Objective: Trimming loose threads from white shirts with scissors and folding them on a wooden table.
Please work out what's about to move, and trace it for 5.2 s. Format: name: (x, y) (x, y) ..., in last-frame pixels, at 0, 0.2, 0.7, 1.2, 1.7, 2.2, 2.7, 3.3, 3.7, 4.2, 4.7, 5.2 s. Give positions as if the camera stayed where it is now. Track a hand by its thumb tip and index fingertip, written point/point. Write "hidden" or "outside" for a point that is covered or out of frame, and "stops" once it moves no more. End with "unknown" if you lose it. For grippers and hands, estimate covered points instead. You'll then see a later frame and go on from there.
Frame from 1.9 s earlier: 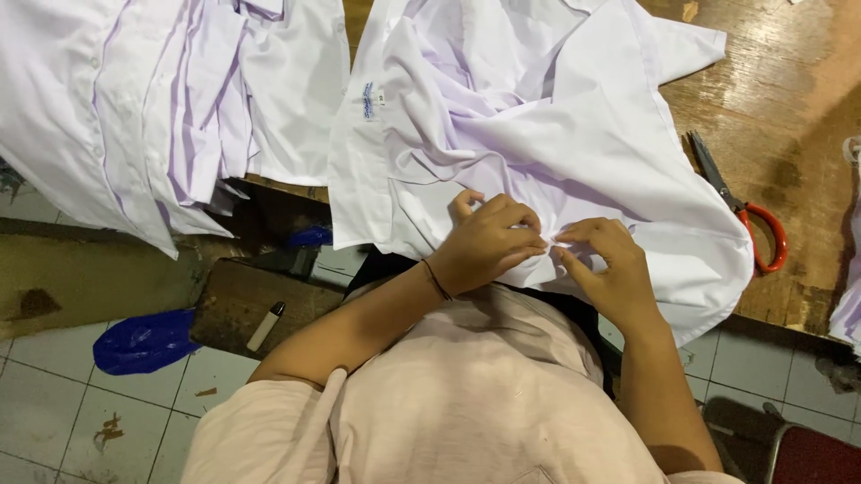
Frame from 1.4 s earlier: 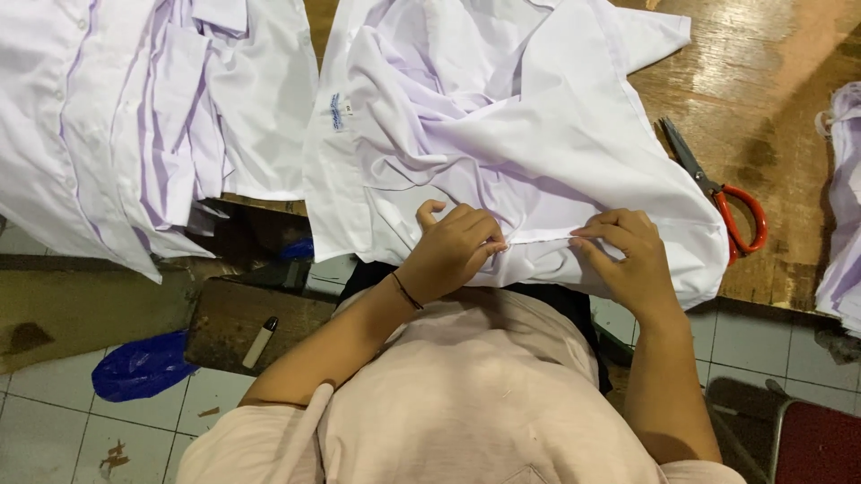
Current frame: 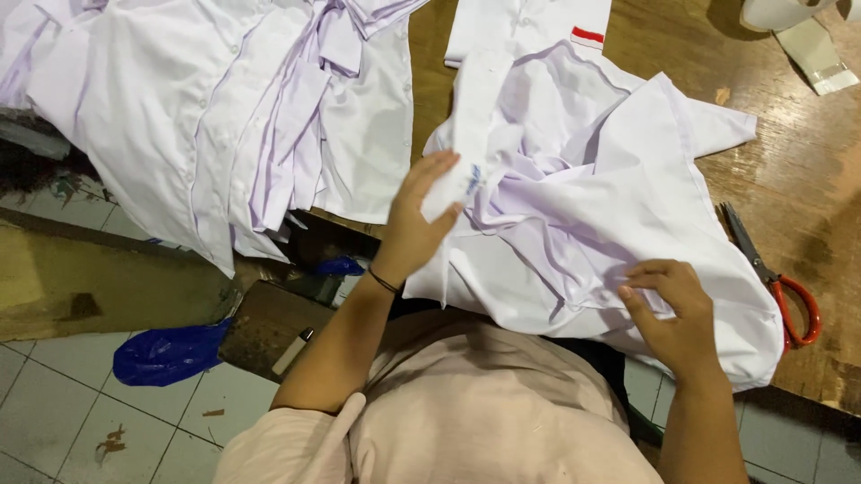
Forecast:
white short-sleeved shirt: (585, 215) (608, 221) (627, 220) (619, 212) (622, 209) (619, 213) (638, 213) (661, 222) (662, 218) (676, 232) stops
left hand: (458, 204)/(457, 157) (481, 237)/(499, 191) (480, 254)/(502, 216) (551, 301)/(577, 305) (541, 322)/(563, 326) (516, 261)/(516, 226) (516, 240)/(511, 188) (584, 261)/(584, 214) (624, 277)/(645, 248) (624, 297)/(659, 286) (695, 282)/(706, 272) (682, 279)/(684, 279)
right hand: (622, 289)/(624, 289) (585, 272)/(588, 270) (543, 235)/(546, 221) (558, 216)/(576, 193) (625, 212)/(624, 202) (666, 219)/(665, 204) (704, 230)/(697, 207) (675, 255)/(668, 231) (654, 276)/(665, 238) (691, 268)/(700, 245) (660, 292)/(655, 281) (651, 291)/(650, 293)

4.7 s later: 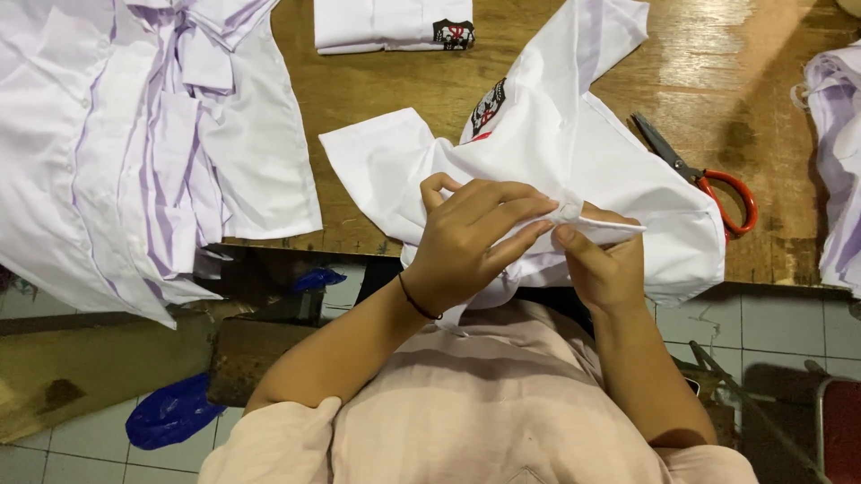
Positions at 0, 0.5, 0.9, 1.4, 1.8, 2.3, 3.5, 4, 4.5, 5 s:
white short-sleeved shirt: (538, 168) (529, 174) (528, 176) (525, 178) (527, 175) (534, 169) (546, 167) (552, 177) (555, 179) (558, 184)
red-handled scissors: (700, 179) (700, 179) (700, 179) (700, 179) (700, 179) (700, 179) (689, 175) (738, 166) (835, 213) (697, 251)
left hand: (545, 219)/(551, 206) (526, 220)/(529, 220) (516, 237)/(520, 235) (521, 228)/(519, 226) (522, 224)/(522, 225) (548, 216)/(540, 192) (551, 213)/(514, 186) (551, 243)/(529, 205) (546, 244)/(530, 207) (545, 253)/(532, 214)
right hand: (562, 229)/(556, 219) (541, 234)/(542, 235) (539, 234)/(545, 228) (532, 233)/(537, 231) (535, 232)/(539, 227) (567, 214)/(573, 202) (700, 216)/(711, 201) (733, 200)/(752, 175) (757, 249)/(773, 191) (702, 304)/(702, 242)

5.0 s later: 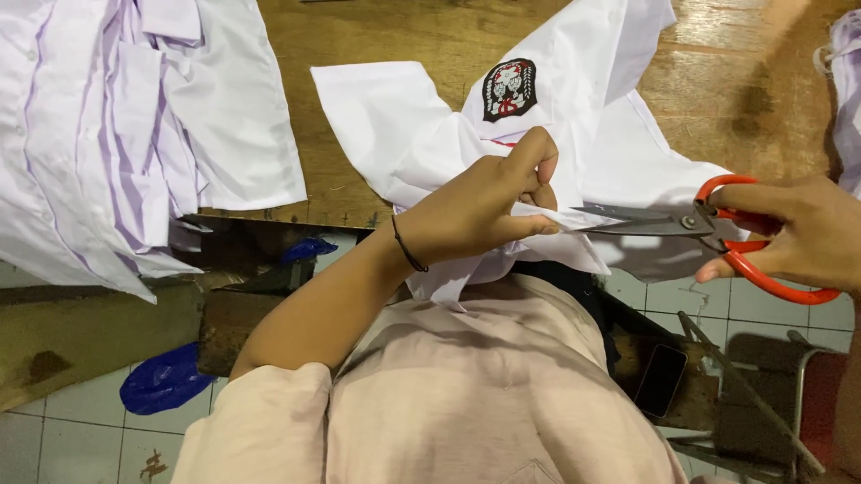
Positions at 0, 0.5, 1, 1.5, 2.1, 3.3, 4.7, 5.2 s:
white short-sleeved shirt: (565, 151) (565, 153) (561, 154) (562, 157) (563, 157) (562, 159) (572, 149) (588, 146)
red-handled scissors: (706, 226) (705, 227) (700, 230) (701, 232) (697, 230) (697, 236) (778, 127) (762, 112)
left hand: (547, 229)/(534, 185) (543, 230)/(533, 188) (542, 230)/(531, 190) (542, 232)/(533, 192) (545, 233)/(536, 193) (545, 235)/(535, 194) (557, 219)/(528, 205) (485, 191)/(488, 206)
right hand: (706, 281)/(711, 216) (704, 280)/(720, 220) (702, 283)/(727, 229) (704, 284)/(738, 231) (691, 282)/(722, 225) (695, 286)/(744, 237) (750, 141)/(789, 138) (753, 137)/(788, 127)

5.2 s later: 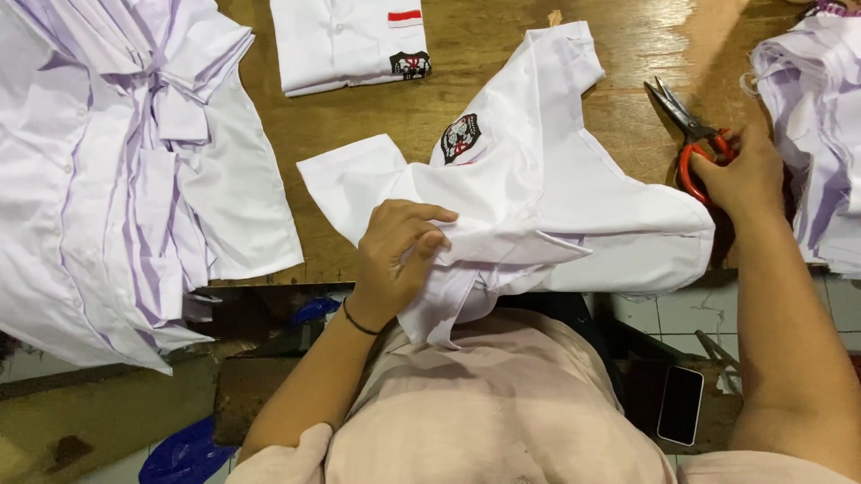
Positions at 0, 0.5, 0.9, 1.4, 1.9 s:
white short-sleeved shirt: (518, 188) (495, 199) (488, 203) (500, 199) (498, 201)
left hand: (438, 234)/(449, 247) (359, 246)/(373, 235) (390, 273)/(353, 232) (367, 204)/(363, 210) (363, 208)/(346, 193)
right hand: (696, 159)/(724, 146) (691, 158)/(720, 145) (614, 205)/(602, 173) (524, 204)/(512, 196) (535, 182)/(519, 162)

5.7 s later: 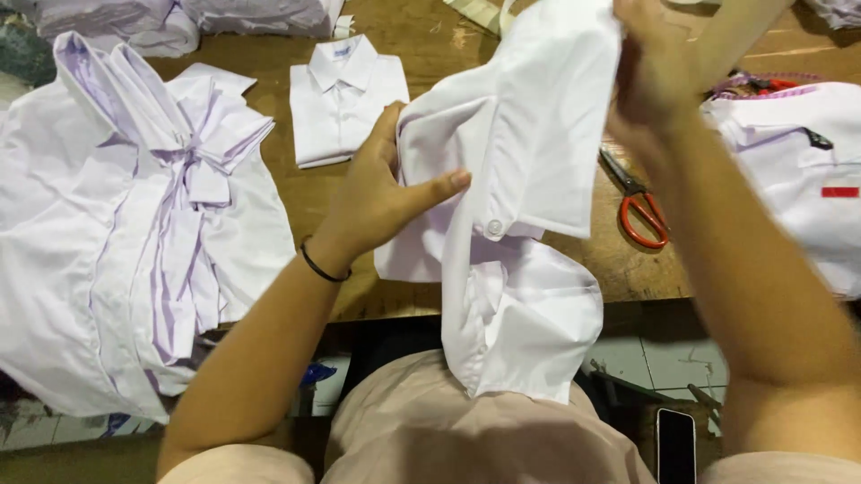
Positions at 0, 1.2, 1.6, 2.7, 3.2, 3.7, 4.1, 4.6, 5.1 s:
white short-sleeved shirt: (504, 202) (470, 231) stops
red-handled scissors: (634, 198) (634, 198) (634, 198) (637, 185) (541, 298) (536, 308) (538, 310) stops
left hand: (460, 173)/(439, 124) (453, 278)/(436, 265) (441, 270)/(445, 279) (442, 270)/(451, 283) (450, 270)/(457, 280) (456, 280)/(444, 287) (457, 287)/(439, 289) (459, 292)/(441, 292) (460, 292)/(448, 296)
right hand: (606, 6)/(562, 2) (470, 295)/(478, 278) (597, 232)/(596, 237) (647, 220)/(660, 208) (557, 329)/(562, 292) (552, 339)/(559, 307) (553, 342)/(567, 316) (557, 344)/(562, 312) (559, 342)/(572, 320)

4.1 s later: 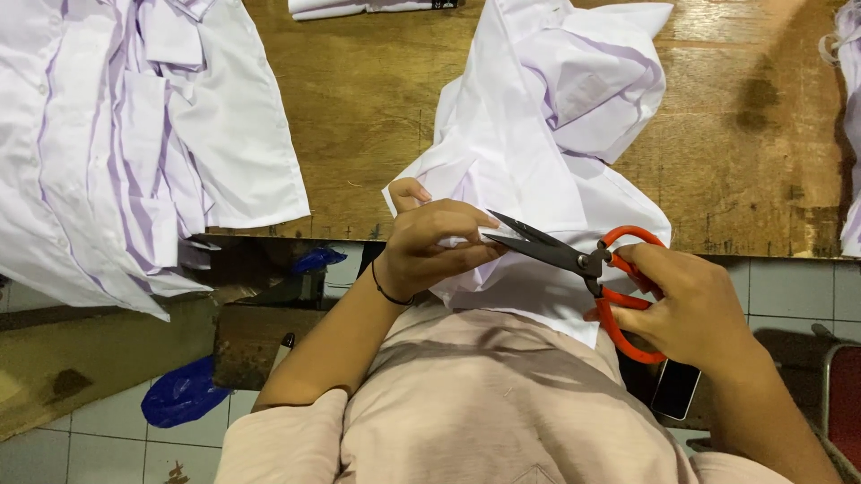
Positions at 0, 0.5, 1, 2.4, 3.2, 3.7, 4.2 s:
white short-sleeved shirt: (545, 161) (542, 160) (537, 163) (549, 159) (555, 162) (538, 161) (511, 159)
red-handled scissors: (593, 266) (597, 269) (597, 272) (846, 161) (838, 154) (822, 146) (754, 119)
left hand: (501, 244)/(476, 247) (503, 252)/(478, 251) (504, 251)/(488, 257) (476, 216)/(494, 239) (484, 218)/(493, 234) (413, 184)/(402, 193) (344, 160)/(331, 166)
right hand: (603, 304)/(629, 277) (606, 307)/(623, 270) (610, 305)/(635, 283) (722, 195)/(791, 187) (733, 191)/(787, 182) (745, 180)/(783, 155) (731, 164)/(747, 148)

